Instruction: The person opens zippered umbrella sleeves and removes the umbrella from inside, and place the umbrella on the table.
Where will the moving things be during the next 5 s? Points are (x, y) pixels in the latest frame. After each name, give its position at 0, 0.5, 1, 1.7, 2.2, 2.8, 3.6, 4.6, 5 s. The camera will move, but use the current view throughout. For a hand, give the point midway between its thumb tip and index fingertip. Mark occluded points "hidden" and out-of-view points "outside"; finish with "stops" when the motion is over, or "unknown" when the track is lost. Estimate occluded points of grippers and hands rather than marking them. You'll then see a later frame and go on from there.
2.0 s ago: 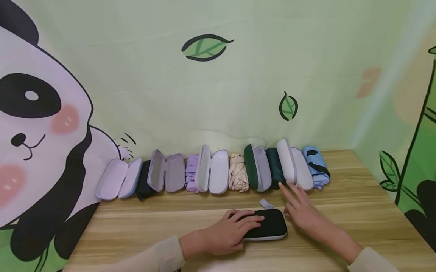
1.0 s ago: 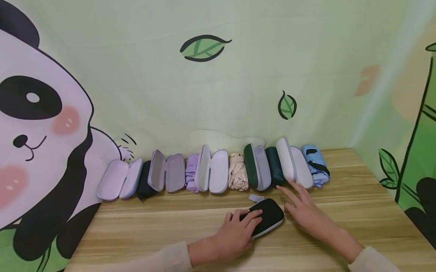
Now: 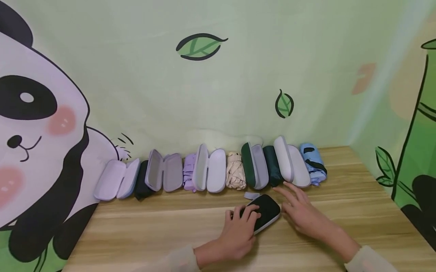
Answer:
black zippered umbrella case with gray lining: (256, 217) (256, 217) (255, 227) (255, 229) (255, 228) (256, 227) (256, 223) (256, 221) (252, 230)
left hand: (251, 216) (250, 215) (248, 234) (252, 237) (254, 234) (259, 231) unknown
right hand: (277, 207) (275, 211) (272, 211) (272, 211) (271, 210) (270, 210) (269, 213) (267, 221) (263, 213)

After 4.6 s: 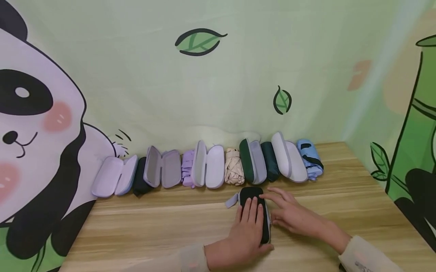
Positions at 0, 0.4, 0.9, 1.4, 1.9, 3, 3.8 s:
black zippered umbrella case with gray lining: (254, 216) (250, 224) (250, 223) (244, 216) (244, 211) (244, 205) (243, 206)
left hand: (262, 219) (255, 227) (246, 218) (242, 209) (242, 206) (241, 198) (238, 202)
right hand: (266, 216) (261, 208) (255, 202) (263, 197) (265, 196) (262, 206) (255, 211)

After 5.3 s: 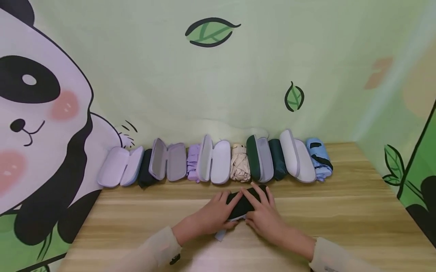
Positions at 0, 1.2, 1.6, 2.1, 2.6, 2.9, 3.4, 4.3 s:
black zippered umbrella case with gray lining: (245, 204) (246, 204) (248, 202) (249, 210) (244, 211) (244, 210) (233, 213) (233, 213)
left hand: (236, 201) (236, 199) (242, 194) (246, 203) (257, 215) (255, 216) (220, 204) (227, 218)
right hand: (241, 215) (238, 215) (254, 197) (263, 186) (259, 186) (259, 187) (252, 190) (240, 195)

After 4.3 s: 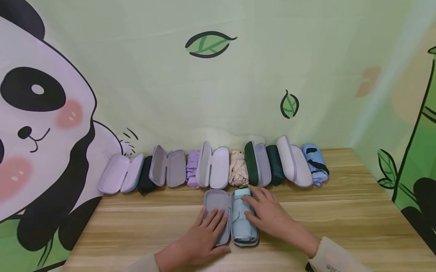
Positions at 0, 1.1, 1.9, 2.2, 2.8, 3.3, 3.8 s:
black zippered umbrella case with gray lining: (232, 218) (231, 218) (234, 218) (234, 218) (241, 216) (263, 219) (293, 212)
pale mint-blue folded umbrella: (244, 215) (245, 215) (277, 213) (278, 216) (280, 217) (303, 221) (331, 215)
right hand: (239, 199) (234, 202) (263, 199) (264, 203) (293, 189) (310, 185) (320, 181)

